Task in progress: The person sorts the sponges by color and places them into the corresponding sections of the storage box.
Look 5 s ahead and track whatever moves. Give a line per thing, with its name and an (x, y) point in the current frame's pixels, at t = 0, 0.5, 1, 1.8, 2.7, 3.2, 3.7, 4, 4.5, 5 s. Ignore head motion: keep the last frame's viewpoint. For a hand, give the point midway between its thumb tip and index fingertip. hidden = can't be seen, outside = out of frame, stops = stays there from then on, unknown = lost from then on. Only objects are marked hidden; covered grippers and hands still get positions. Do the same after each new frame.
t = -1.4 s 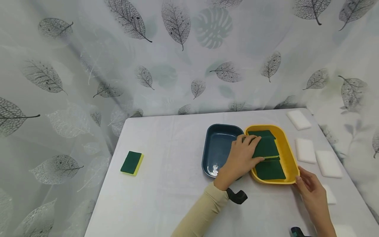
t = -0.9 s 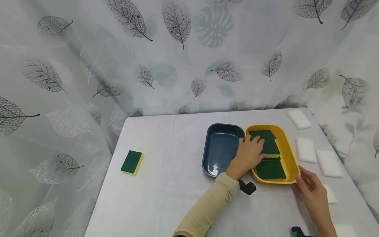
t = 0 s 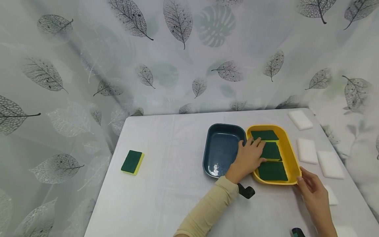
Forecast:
left hand: (268, 150) (265, 150) (253, 144) (218, 142) (204, 153) (188, 154) (153, 159) (141, 161) (133, 164) (133, 167)

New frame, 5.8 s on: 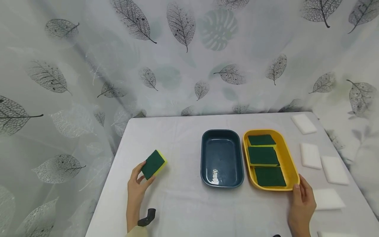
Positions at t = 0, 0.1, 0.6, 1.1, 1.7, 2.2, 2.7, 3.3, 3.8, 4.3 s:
green and yellow sponge: (154, 165) (158, 165) (174, 166) (193, 167) (212, 170) (231, 174) (255, 177) (270, 178) stops
white sponge: (327, 199) (327, 199) (327, 199) (327, 199) (327, 199) (327, 199) (327, 199) (327, 199) (327, 199) (319, 204)
left hand: (152, 170) (155, 170) (169, 169) (188, 170) (207, 172) (226, 174) (248, 176) (265, 177) stops
right hand: (300, 179) (300, 179) (300, 179) (300, 179) (300, 179) (301, 180) (306, 181) (323, 189) (318, 193) (319, 197)

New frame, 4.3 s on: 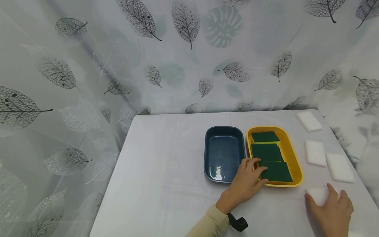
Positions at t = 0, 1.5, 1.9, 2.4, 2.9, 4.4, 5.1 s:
white sponge: (322, 196) (292, 170) (264, 164) (236, 161) (219, 163) (217, 167) (217, 167)
left hand: (269, 174) (206, 157) stops
right hand: (323, 194) (292, 168) (263, 164) (233, 163) (217, 165) (229, 158) (302, 145)

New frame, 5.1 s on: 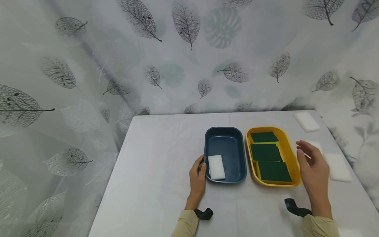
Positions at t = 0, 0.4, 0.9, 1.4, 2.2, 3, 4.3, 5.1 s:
white sponge: (339, 167) (339, 167) (339, 167) (337, 165) (337, 164) (300, 147) (242, 150) (229, 157)
right hand: (301, 144) (343, 151) (357, 160) (349, 167) (352, 166) (310, 143) (245, 145) (229, 152)

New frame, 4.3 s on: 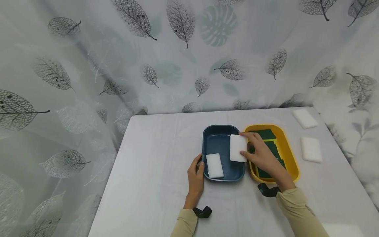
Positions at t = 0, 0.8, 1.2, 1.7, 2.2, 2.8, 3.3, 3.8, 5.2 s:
white sponge: (239, 148) (227, 155) (228, 159) (230, 163) stops
right hand: (242, 143) (227, 151) (229, 154) (232, 159) (231, 159) (231, 156) (241, 140) (262, 125) (299, 117)

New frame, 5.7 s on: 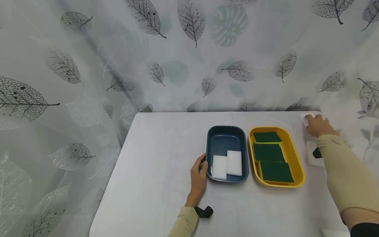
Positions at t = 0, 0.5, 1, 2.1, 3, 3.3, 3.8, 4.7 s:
white sponge: (309, 119) (307, 118) (298, 114) (246, 118) (224, 136) (221, 137) (219, 139) (218, 144)
right hand: (310, 122) (313, 119) (304, 116) (252, 121) (226, 134) (221, 135) (220, 138) (221, 143)

